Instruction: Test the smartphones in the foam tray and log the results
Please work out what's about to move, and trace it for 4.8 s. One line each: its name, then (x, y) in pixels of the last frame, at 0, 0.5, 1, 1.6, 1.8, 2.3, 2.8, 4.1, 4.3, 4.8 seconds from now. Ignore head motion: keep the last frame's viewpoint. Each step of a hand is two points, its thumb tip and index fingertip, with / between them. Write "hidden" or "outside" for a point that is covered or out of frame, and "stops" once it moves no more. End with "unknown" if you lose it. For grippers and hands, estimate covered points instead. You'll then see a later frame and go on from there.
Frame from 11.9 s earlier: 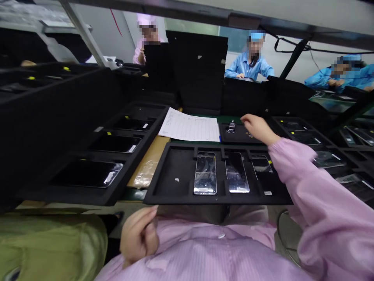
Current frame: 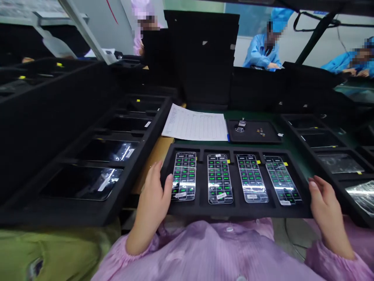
left hand: (170, 175)/(162, 161) (187, 174)/(171, 158) (213, 187)/(201, 162) (214, 208)/(216, 188) (212, 206)/(217, 185) (220, 182)/(217, 169) (179, 189)/(185, 169) (190, 208)/(196, 188) (172, 208)/(180, 189) (173, 205)/(178, 188)
right hand: (313, 183)/(313, 177) (291, 181)/(305, 172) (257, 187)/(273, 166) (269, 215)/(264, 187) (260, 214)/(257, 186) (249, 191)/(249, 168) (329, 190)/(320, 176) (243, 203)/(234, 189) (231, 196)/(223, 184) (227, 199)/(219, 188)

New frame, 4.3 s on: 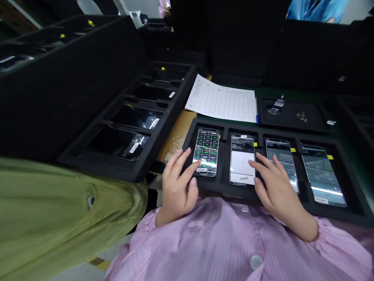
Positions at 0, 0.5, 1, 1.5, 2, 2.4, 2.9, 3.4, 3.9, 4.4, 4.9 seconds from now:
smartphone with white label: (206, 152) (206, 152) (206, 152) (206, 152) (207, 149) (225, 139) (242, 142) (237, 139) (223, 141) (200, 152) (200, 151)
left hand: (192, 179)/(201, 163) (193, 177)/(198, 162) (188, 159)/(190, 143) (202, 152)/(197, 135) (215, 149)/(208, 138) (225, 139)/(220, 135) (245, 142)/(236, 138) (244, 143)/(227, 130) (224, 143)/(212, 133) (202, 150)/(197, 135) (255, 164)/(234, 139)
right hand: (255, 181)/(247, 167) (250, 183)/(242, 170) (258, 188)/(247, 169) (316, 109)/(312, 111) (292, 99)/(295, 100) (290, 168)/(275, 162) (270, 184)/(271, 192) (264, 186)/(262, 187) (253, 174)/(256, 172) (302, 110)/(306, 117) (326, 148)/(309, 141)

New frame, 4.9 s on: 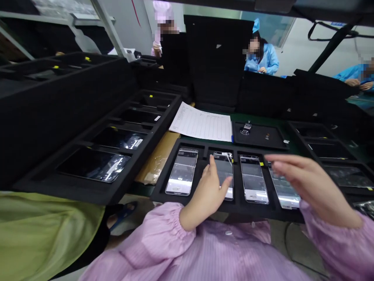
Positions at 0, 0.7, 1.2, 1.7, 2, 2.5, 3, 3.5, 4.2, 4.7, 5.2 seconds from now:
smartphone with yellow tag and two white labels: (223, 174) (217, 162) (220, 162) (218, 171) stops
smartphone with yellow tag: (254, 179) (254, 179) (254, 179) (254, 179) (254, 179) (263, 176) (270, 163) (274, 152) (266, 180) (267, 173) (267, 173)
smartphone with yellow tag: (284, 186) (284, 186) (284, 186) (284, 186) (284, 186) (284, 186) (284, 186) (284, 186) (284, 186) (292, 180) (293, 179)
small metal test plug: hidden hidden hidden hidden hidden (278, 136) (278, 136) hidden hidden hidden (326, 196)
left hand: (231, 179)/(213, 157) (216, 162)/(212, 156) (225, 167)/(215, 151) (216, 171)/(211, 154) (240, 178)/(241, 158) (264, 179)/(247, 158) (264, 165)/(252, 153) (270, 166)/(249, 147) (268, 186)/(258, 159) (307, 204)/(280, 167) (302, 167)/(300, 170)
right hand: (272, 161)/(266, 156) (245, 196)/(246, 203) (235, 198)/(237, 200) (268, 134)/(268, 136) (261, 132)/(263, 133) (302, 170)/(295, 170) (286, 197)/(286, 205) (277, 193)/(272, 196) (266, 129)/(268, 126) (313, 136)/(314, 140) (333, 201)/(329, 189)

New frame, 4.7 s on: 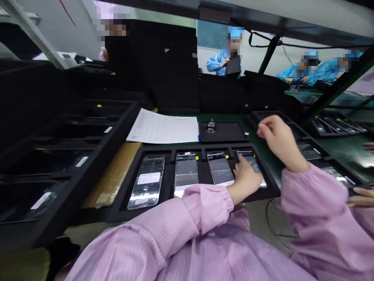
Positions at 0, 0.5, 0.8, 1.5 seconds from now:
smartphone with yellow tag: (251, 166) (252, 165) (252, 150) (253, 147)
small metal test plug: hidden (268, 173) (278, 178) (265, 178)
left hand: (262, 183)/(242, 158) (256, 153)/(256, 156) (251, 152)/(249, 148) (255, 154)/(250, 146)
right hand: (256, 126)/(257, 129) (270, 176)/(269, 167) (277, 180)/(276, 181) (257, 179)/(255, 178)

